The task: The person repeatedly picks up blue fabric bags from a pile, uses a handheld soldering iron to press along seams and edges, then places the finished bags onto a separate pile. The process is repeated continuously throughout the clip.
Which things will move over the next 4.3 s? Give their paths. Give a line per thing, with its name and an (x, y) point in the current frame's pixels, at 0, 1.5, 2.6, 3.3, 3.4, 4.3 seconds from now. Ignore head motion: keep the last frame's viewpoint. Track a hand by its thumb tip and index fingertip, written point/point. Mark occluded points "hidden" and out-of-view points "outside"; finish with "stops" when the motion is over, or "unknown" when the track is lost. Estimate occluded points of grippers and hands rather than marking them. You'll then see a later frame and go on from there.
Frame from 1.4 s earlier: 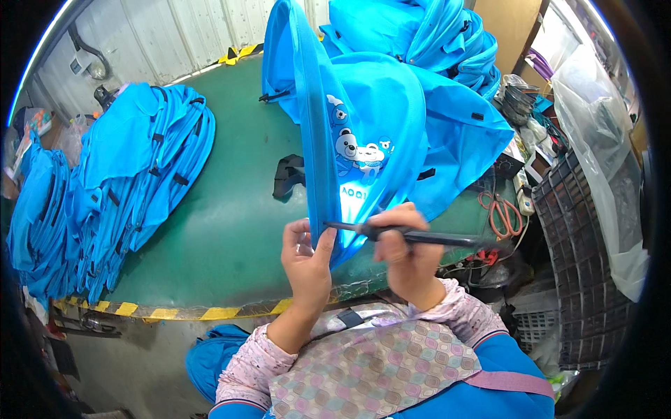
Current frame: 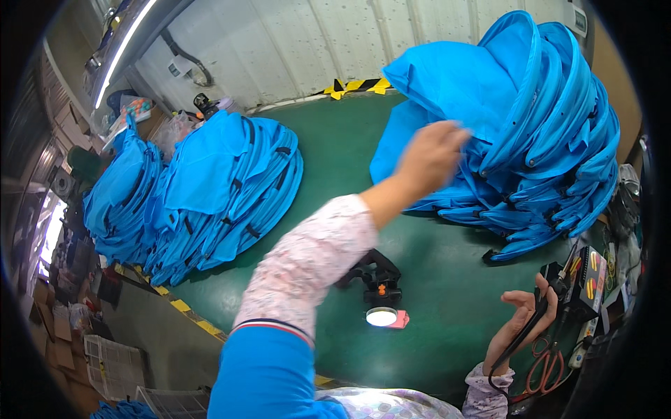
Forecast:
black soldering iron: (535, 317) (469, 316) (381, 412) (417, 357) (388, 412) (500, 305)
blue fabric bag: (204, 168) (357, 216) (370, 198) (392, 207) (392, 208) (406, 224)
left hand: (457, 154)/(468, 131) (316, 347)/(308, 324) (376, 335)/(385, 310) (363, 340)/(367, 319) (365, 336)/(364, 316) (315, 291)/(305, 223)
right hand: (528, 310)/(548, 284) (431, 293)/(488, 283) (376, 388)/(373, 389) (390, 346)/(403, 342) (370, 383)/(379, 379) (487, 289)/(515, 279)

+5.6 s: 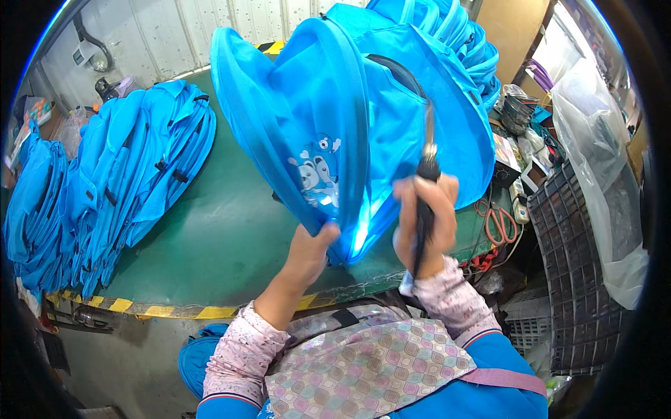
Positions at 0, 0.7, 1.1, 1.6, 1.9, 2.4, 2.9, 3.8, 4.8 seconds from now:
black soldering iron: (426, 194) (386, 285) (410, 245) (381, 289) (388, 275) (414, 125) (463, 158) (442, 161) (415, 144)
blue fabric bag: (351, 136) (359, 138) (364, 139) (371, 145) (373, 143) (387, 91) outside (429, 46) (429, 46)
blue fabric bag: (115, 157) (115, 157) (115, 157) (115, 157) (115, 157) (115, 157) (115, 157) (101, 162) (228, 151)
left hand: (337, 220)/(335, 199) (334, 217)/(333, 208) (329, 224)/(317, 209) (327, 233)/(321, 232) (328, 232)/(316, 229) (345, 224)/(308, 169) (414, 13)/outside (128, 176)/(116, 175) (132, 180)/(149, 173)
right hand: (393, 195)/(412, 180) (363, 267)/(365, 259) (377, 236)/(380, 227) (352, 273)/(355, 263) (349, 256)/(352, 245) (373, 124)/(415, 93) (448, 157)/(470, 137) (432, 163)/(437, 143) (352, 143)/(427, 99)

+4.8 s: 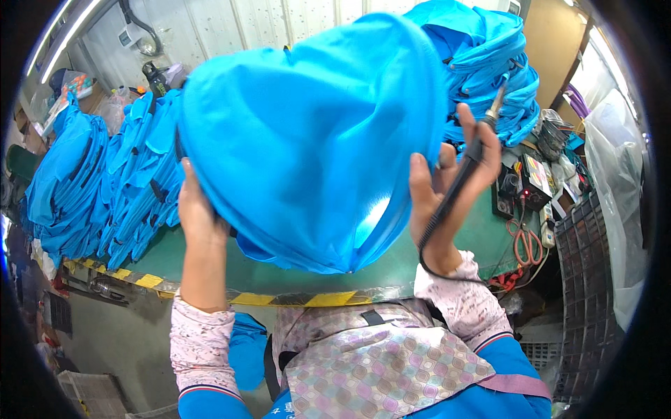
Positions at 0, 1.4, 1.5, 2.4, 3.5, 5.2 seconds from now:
black soldering iron: (469, 162) (438, 286) (434, 284) (440, 210) (476, 187) (454, 202)
blue fabric bag: (309, 147) (354, 146) (355, 146) (351, 150) (363, 156) (369, 148)
left hand: (190, 161)/(206, 157) (384, 226)/(374, 206) (384, 225)/(376, 208) (351, 235)/(341, 214) (356, 242)/(356, 228) (363, 221)/(358, 199)
right hand: (417, 155)/(482, 124) (416, 274)/(427, 262) (414, 271)/(423, 258) (420, 211)/(432, 195) (456, 181)/(476, 167) (420, 203)/(442, 191)

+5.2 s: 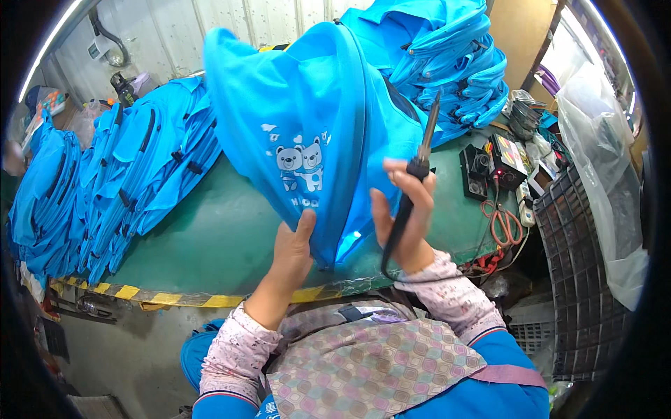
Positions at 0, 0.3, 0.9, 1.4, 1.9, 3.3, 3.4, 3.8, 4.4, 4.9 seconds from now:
black soldering iron: (414, 183) (399, 283) (390, 298) (387, 295) (412, 265) (410, 80) (430, 90) (467, 155) (486, 165) (480, 168)
blue fabric bag: (320, 136) (328, 139) (323, 141) (319, 138) (321, 144) (320, 73) (317, 53) (411, 20) (442, 35) (433, 32)
left hand: (321, 212)/(318, 191) (330, 220)/(323, 200) (335, 228)/(327, 210) (335, 229)/(328, 212) (321, 244)/(310, 237) (342, 152)/(318, 111) (338, 92)/(321, 62) (445, 60)/(448, 31) (474, 73)/(478, 53) (227, 119)/(221, 101)
right hand: (377, 188)/(398, 172) (371, 274)/(375, 259) (368, 286)/(368, 272) (365, 281)/(366, 268) (376, 271)/(388, 247) (360, 102)/(401, 64) (388, 99)/(427, 67) (444, 157)/(464, 143) (480, 157)/(488, 154) (456, 176)/(473, 157)

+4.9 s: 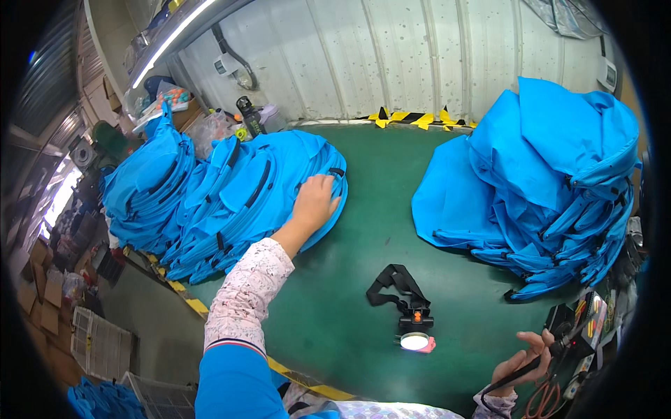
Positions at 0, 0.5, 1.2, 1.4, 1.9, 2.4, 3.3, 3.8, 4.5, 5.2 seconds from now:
black soldering iron: (545, 356) (495, 352) (470, 360) (471, 359) (465, 356) (484, 377) (456, 356) outside outside (435, 370)
bunch of blue fabric bags: (294, 189) (272, 165) (262, 192) stops
blue fabric bag: (215, 183) (215, 183) (212, 183) (217, 174) (175, 136) (191, 117) (371, 312) (407, 285) (408, 287) (420, 297)
left hand: (341, 201)/(338, 181) (295, 190)/(277, 185) (241, 189)/(224, 178) (231, 177)/(222, 178) (101, 125)/(107, 124) (67, 172)/(85, 164) (382, 367)/(389, 348) (402, 367)/(407, 339) (402, 366)/(407, 340) (388, 360)/(394, 339)
right hand: (521, 356)/(548, 340) (474, 353)/(494, 341) (452, 357)/(461, 350) (455, 358)/(460, 351) (444, 351)/(451, 346) (427, 365)/(502, 344) (410, 336)/(464, 340) (424, 399)/(439, 399) (398, 406)/(406, 404) (401, 362)/(420, 366)

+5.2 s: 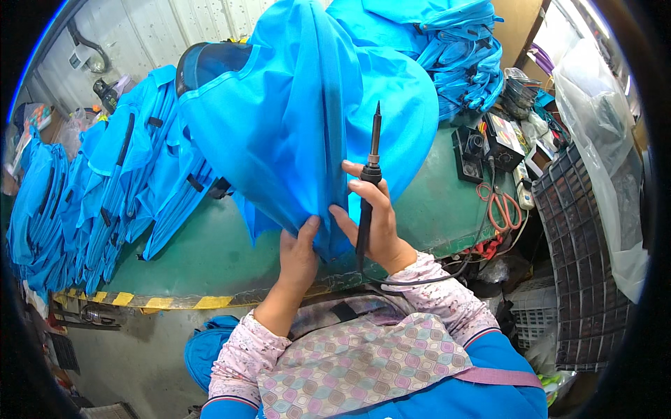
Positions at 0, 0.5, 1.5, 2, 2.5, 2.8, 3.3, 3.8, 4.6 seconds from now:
black soldering iron: (369, 189) (365, 202) (443, 148) (460, 138) (436, 126) (383, 116) (347, 125) (353, 291) (362, 273)
blue fabric bag: (309, 120) (314, 118) (299, 131) (279, 115) (274, 107) (268, 125) (293, 124) (301, 126) (302, 122)
left hand: (317, 218)/(312, 201) (326, 219)/(320, 203) (314, 246)/(307, 228) (174, 43)/(183, 23) outside (294, 299)/(272, 278) (299, 222)/(289, 193) (299, 219)/(292, 197) (299, 216)/(293, 203)
right hand: (331, 208)/(351, 182) (342, 210)/(342, 195) (417, 147)/(439, 125) (410, 147)/(447, 124) (359, 136)/(428, 97) (328, 126)/(366, 95) (306, 151)/(329, 118) (329, 275)/(325, 262) (322, 261)/(323, 244)

